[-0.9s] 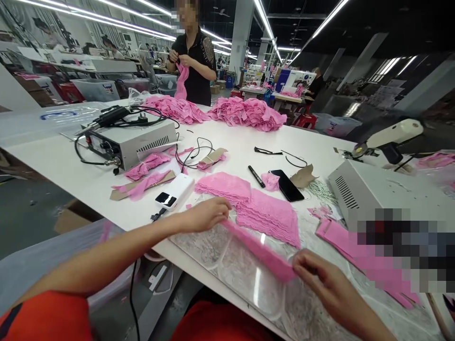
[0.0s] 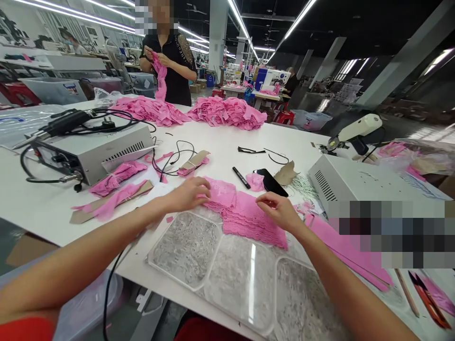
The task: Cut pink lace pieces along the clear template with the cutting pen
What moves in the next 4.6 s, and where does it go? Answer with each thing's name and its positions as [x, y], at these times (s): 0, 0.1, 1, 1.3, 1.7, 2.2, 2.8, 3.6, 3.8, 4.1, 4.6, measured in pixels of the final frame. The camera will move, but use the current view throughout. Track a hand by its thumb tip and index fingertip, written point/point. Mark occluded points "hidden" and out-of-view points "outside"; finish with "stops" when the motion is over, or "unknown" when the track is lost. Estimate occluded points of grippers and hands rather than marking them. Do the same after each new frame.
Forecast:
flat pink lace piece: [238, 200] [247, 204] [249, 205] [249, 205] [250, 206] [253, 218] [225, 265] [230, 268] stops
crumpled pink fabric scrap: [255, 181] [255, 181] [255, 181] [255, 181] [255, 181] [255, 181] [255, 181] [255, 182] [253, 179] [266, 179] [298, 248]
left hand: [208, 199]/[208, 200] [223, 209]/[225, 209] [231, 202]/[234, 207] [232, 205]/[232, 209] [229, 204]/[232, 207] [227, 219]/[230, 224] [189, 276]/[195, 280] [211, 284]/[223, 281] [209, 281]/[222, 278] [214, 267]/[226, 261] [299, 238]/[287, 242]
right hand: [256, 203]/[253, 205] [262, 212]/[260, 211] [259, 221]/[262, 216] [262, 218]/[262, 220] [269, 215]/[265, 217] [276, 237]/[268, 238] [250, 290]/[241, 295] [260, 179]/[261, 180] [251, 178]/[253, 176] [270, 175]/[271, 179] [319, 243]/[314, 242]

